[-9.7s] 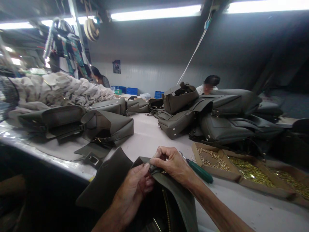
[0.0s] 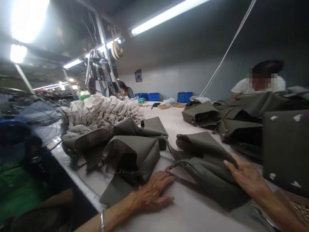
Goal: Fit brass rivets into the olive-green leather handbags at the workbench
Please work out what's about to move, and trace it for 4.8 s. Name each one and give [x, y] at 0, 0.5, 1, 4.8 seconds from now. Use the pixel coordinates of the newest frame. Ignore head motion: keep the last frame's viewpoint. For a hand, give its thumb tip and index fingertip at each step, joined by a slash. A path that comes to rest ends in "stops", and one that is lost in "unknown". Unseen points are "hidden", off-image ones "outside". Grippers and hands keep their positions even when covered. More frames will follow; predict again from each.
olive-green leather handbag with buckle strap: [211, 169] [228, 216] outside outside
left hand: [171, 198]/[175, 180] [172, 204]/[173, 192] outside/[170, 223] unknown
right hand: [223, 161]/[219, 154] [257, 212]/[250, 214] outside unknown

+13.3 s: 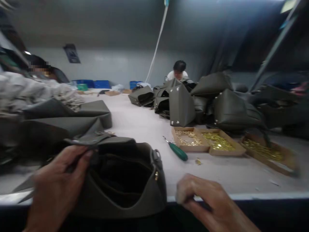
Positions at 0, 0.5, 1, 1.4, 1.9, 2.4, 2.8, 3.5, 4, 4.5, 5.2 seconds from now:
olive-green leather handbag with buckle strap: [118, 177] [103, 190] [88, 187] [90, 187] [98, 186] [101, 184] [105, 182] [113, 178] [115, 171] [115, 174] [110, 182]
left hand: [92, 152]/[91, 148] [71, 158]/[81, 150] [59, 160]/[60, 157] [57, 159]/[60, 158] [67, 161]/[72, 154] [65, 158]/[70, 157] [69, 166]/[71, 157] [61, 170]/[59, 158] [63, 168]/[67, 155] [56, 153]/[66, 154] [46, 160]/[62, 164]
right hand: [177, 198]/[174, 206] [59, 166]/[46, 172] [57, 158]/[61, 159] [58, 157]/[63, 158] [62, 157]/[67, 160] [67, 155]/[67, 162] [71, 158]/[69, 159] [71, 155]/[74, 157] [77, 141]/[81, 140] [76, 148]/[84, 146] [66, 172]/[63, 175]

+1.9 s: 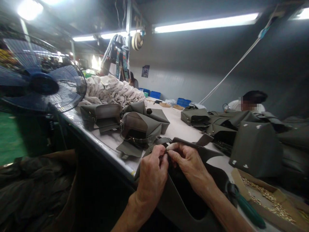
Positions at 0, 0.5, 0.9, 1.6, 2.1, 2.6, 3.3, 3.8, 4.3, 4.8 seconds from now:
left hand: [165, 155]/[168, 152] [166, 153]/[168, 153] [165, 159]/[168, 154] [157, 158]/[157, 149] [155, 157]/[160, 149] [158, 145]/[158, 148] [157, 148]/[156, 154] [153, 149]/[154, 156] [155, 151]/[154, 160] [155, 156]/[155, 151]
right hand: [167, 151]/[166, 155] [169, 151]/[166, 156] [169, 155]/[166, 154] [171, 153]/[170, 155] [176, 145]/[176, 145] [172, 149]/[171, 149] [160, 162]/[159, 163] [157, 160]/[157, 161] [156, 158]/[161, 161] [162, 168]/[161, 165]

